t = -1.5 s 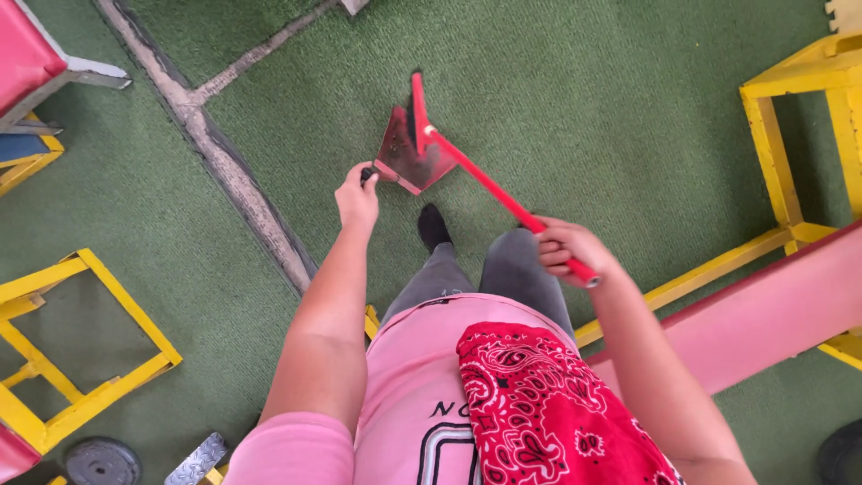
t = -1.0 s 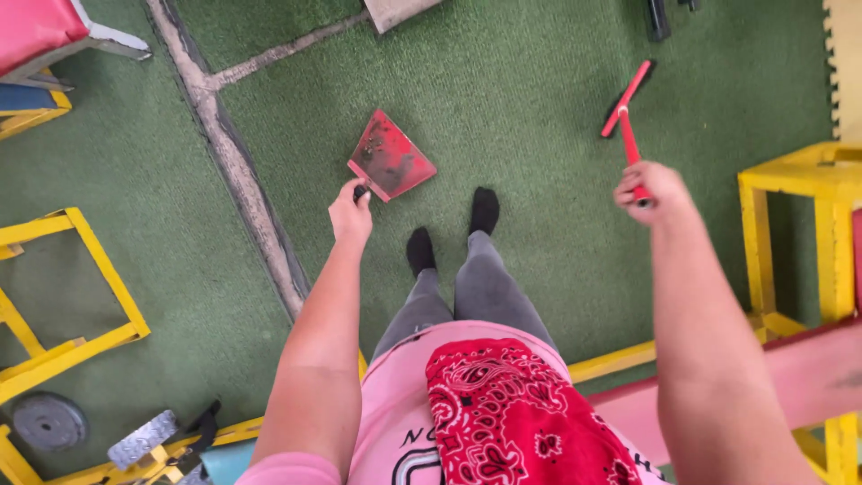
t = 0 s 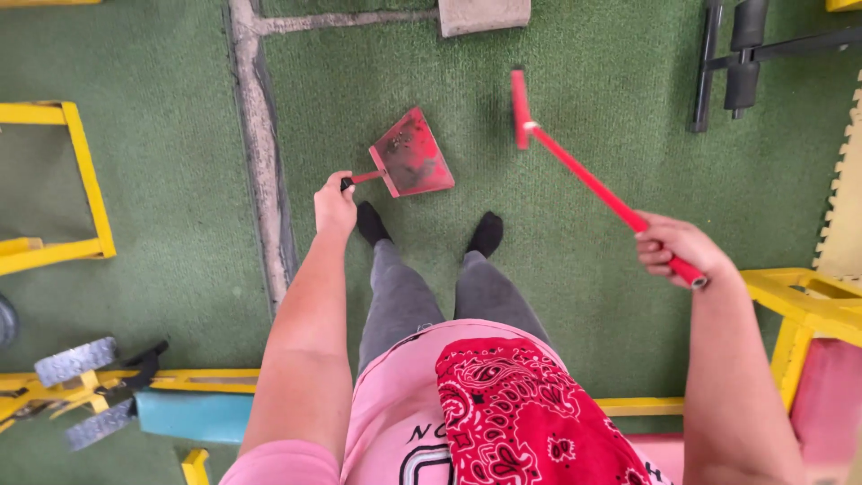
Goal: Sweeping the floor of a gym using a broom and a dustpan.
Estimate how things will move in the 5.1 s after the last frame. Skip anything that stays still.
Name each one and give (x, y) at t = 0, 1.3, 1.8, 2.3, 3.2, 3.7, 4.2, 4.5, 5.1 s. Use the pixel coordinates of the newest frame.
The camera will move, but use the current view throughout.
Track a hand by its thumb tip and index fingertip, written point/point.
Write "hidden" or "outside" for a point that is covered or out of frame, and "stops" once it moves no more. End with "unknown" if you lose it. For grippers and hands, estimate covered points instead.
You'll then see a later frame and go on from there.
red broom: (579, 171) (435, 120) (236, 150) (331, 97) (276, 108) (252, 157) (406, 312) (313, 263) (407, 348)
red long-handled dustpan: (411, 156) (260, 119) (247, 108) (246, 93) (193, 52) (206, 75) (261, 164) (298, 200) (301, 208)
left hand: (350, 187)/(348, 174) (226, 144)/(223, 133) (226, 141)/(207, 118) (208, 123)/(201, 111) (171, 87)/(168, 69) (146, 74)/(149, 61) (208, 156)/(216, 146) (257, 201)/(267, 190) (258, 210)/(266, 197)
right hand: (641, 237)/(625, 213) (428, 156)/(431, 158) (270, 210)/(269, 192) (363, 147)/(364, 147) (244, 164)/(248, 161) (257, 254)/(271, 233) (384, 344)/(386, 351) (262, 302)/(276, 291) (368, 376)/(378, 373)

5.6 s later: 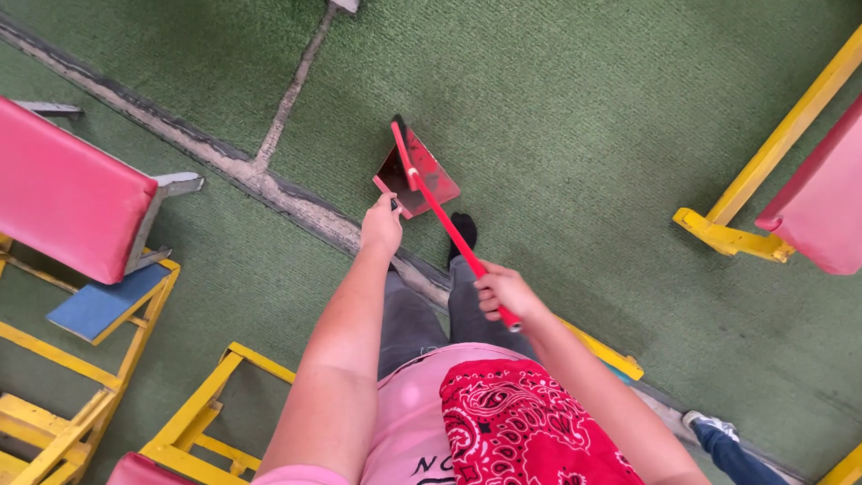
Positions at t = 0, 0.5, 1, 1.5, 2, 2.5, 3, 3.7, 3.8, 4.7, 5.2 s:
red broom: (442, 218) (534, 193) (324, 240) (353, 253) (477, 221) (502, 132) (449, 95) (248, 131) (234, 120) (221, 111) (305, 134)
red long-handled dustpan: (415, 176) (350, 186) (291, 194) (295, 219) (385, 185) (384, 135) (297, 117) (225, 80) (218, 76) (218, 96) (254, 89)
left hand: (398, 208)/(393, 196) (297, 225)/(292, 212) (288, 230)/(274, 210) (252, 228)/(250, 221) (317, 183)/(314, 175) (320, 154)/(315, 147) (252, 142)/(245, 138) (220, 124)/(209, 108) (218, 122)/(205, 99) (191, 124)/(190, 121) (207, 116)/(206, 113)
right hand: (480, 284)/(470, 261) (544, 255)/(543, 237) (344, 299)/(342, 292) (399, 301)/(387, 299) (500, 250)/(488, 246) (540, 153)/(522, 155) (503, 154)/(507, 152) (273, 199)/(280, 188) (279, 191)/(286, 181) (269, 199)/(277, 176) (315, 182)/(321, 185)

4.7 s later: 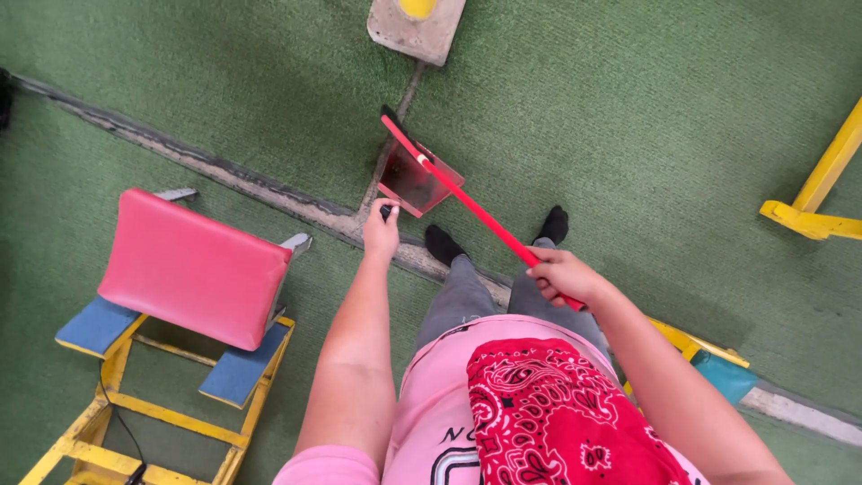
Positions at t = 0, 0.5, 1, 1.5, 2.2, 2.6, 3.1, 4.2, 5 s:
red broom: (465, 201) (557, 213) (612, 248) (640, 230) (563, 226) (530, 185) (330, 209) (300, 76) (260, 90)
red long-handled dustpan: (418, 179) (455, 170) (493, 187) (498, 211) (433, 205) (359, 184) (330, 174) (252, 111) (225, 113)
left hand: (396, 207)/(393, 205) (417, 200)/(415, 197) (449, 213)/(446, 210) (477, 240)/(476, 235) (383, 239)/(380, 237) (346, 211)/(344, 205) (296, 205)/(292, 199) (251, 162)/(244, 156) (243, 166)/(231, 159)
right hand: (530, 273)/(516, 249) (570, 253)/(576, 255) (650, 290)/(655, 297) (627, 275)/(626, 271) (638, 289)/(618, 274) (532, 224)/(532, 224) (386, 288)/(381, 254) (367, 123)/(362, 105) (331, 128)/(328, 113)

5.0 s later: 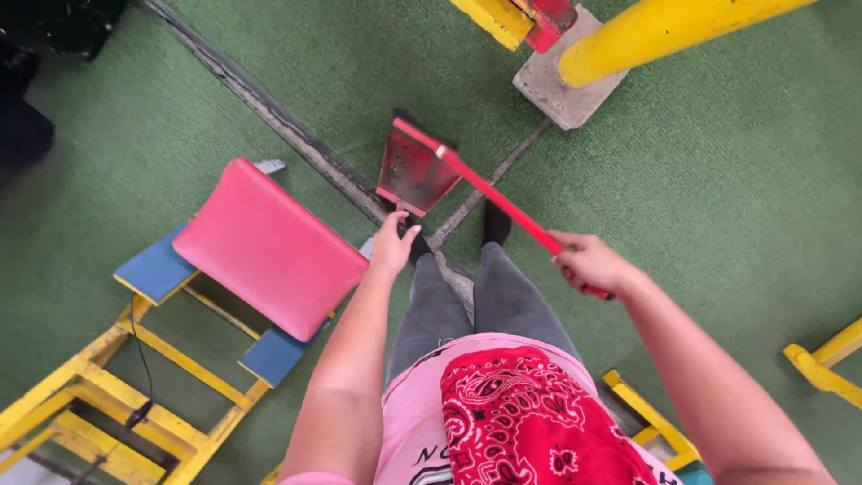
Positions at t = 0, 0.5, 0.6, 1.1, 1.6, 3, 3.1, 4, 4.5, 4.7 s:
red broom: (485, 189) (443, 209) (438, 230) (485, 92) (462, 220) (445, 229) (436, 241) (387, 196) (496, 77) (406, 108)
red long-handled dustpan: (416, 171) (403, 192) (399, 198) (403, 186) (411, 188) (402, 205) (400, 205) (349, 187) (355, 113) (360, 98)
left hand: (417, 228)/(404, 213) (401, 249)/(396, 229) (402, 248)/(398, 229) (394, 247)/(389, 230) (401, 239)/(395, 223) (384, 244)/(379, 231) (386, 246)/(378, 233) (319, 213)/(316, 203) (325, 160)/(322, 150) (343, 144)/(338, 133)
right hand: (554, 261)/(540, 231) (468, 284)/(469, 259) (477, 299)/(474, 274) (504, 161)/(505, 144) (523, 284)/(515, 252) (449, 298)/(457, 272) (448, 313)/(452, 286) (435, 273)/(428, 249) (499, 130)/(501, 122) (448, 176)/(444, 154)

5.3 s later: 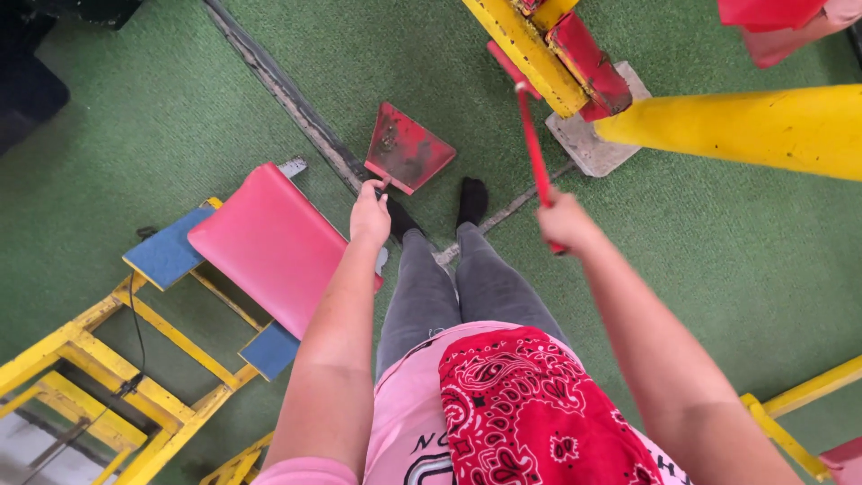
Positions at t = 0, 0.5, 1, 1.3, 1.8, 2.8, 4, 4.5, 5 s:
red broom: (532, 137) (435, 182) (400, 181) (389, 218) (538, 280) (679, 451) outside outside outside
red long-handled dustpan: (405, 150) (383, 157) (356, 162) (371, 168) (448, 198) (667, 348) (839, 310) outside outside
left hand: (383, 196)/(379, 185) (336, 199)/(334, 191) (334, 199)/(331, 192) (332, 188)/(325, 183) (364, 239)/(369, 227) (604, 291)/(612, 286) (824, 267)/(815, 259) (861, 300)/(852, 292) outside
right hand: (542, 212)/(539, 197) (500, 267)/(493, 238) (414, 253)/(425, 222) (433, 302)/(432, 264) (539, 340)/(536, 319) (642, 474)/(639, 479) (837, 448)/(833, 433) outside (846, 445)/(841, 433)

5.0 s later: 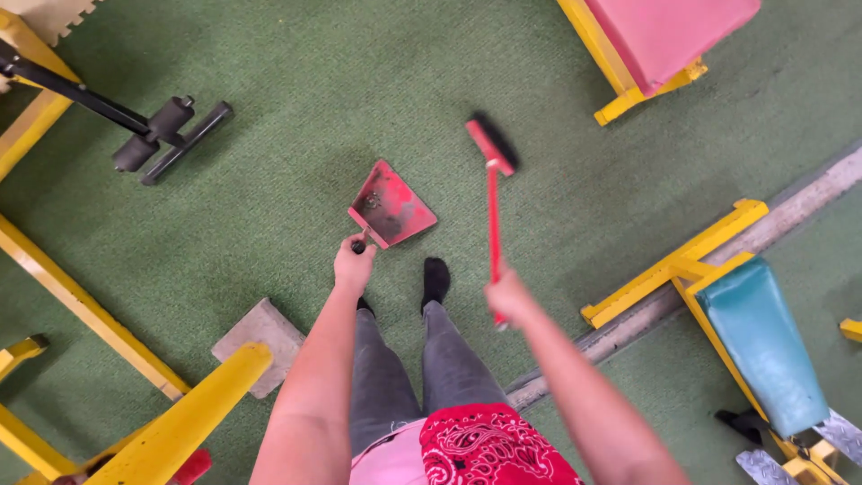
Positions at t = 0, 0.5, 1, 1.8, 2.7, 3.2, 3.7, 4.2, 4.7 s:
red broom: (494, 212) (469, 225) (414, 205) (355, 175) (404, 78) outside (433, 9) outside outside
red long-handled dustpan: (391, 206) (388, 209) (351, 191) (286, 149) (312, 86) outside outside outside outside
left hand: (372, 247)/(360, 238) (360, 247)/(350, 239) (330, 217)/(322, 213) (279, 179)/(274, 169) (280, 116)/(276, 119) (356, 46)/(348, 45) (367, 21)/(357, 3) (360, 22)/(352, 13) (358, 12)/(349, 4)
right hand: (490, 287)/(494, 261) (529, 304)/(523, 274) (421, 275)/(422, 250) (351, 248)/(357, 226) (427, 138)/(424, 127) (526, 32)/(524, 33) (505, 66)/(495, 57) (487, 26)/(481, 17) outside

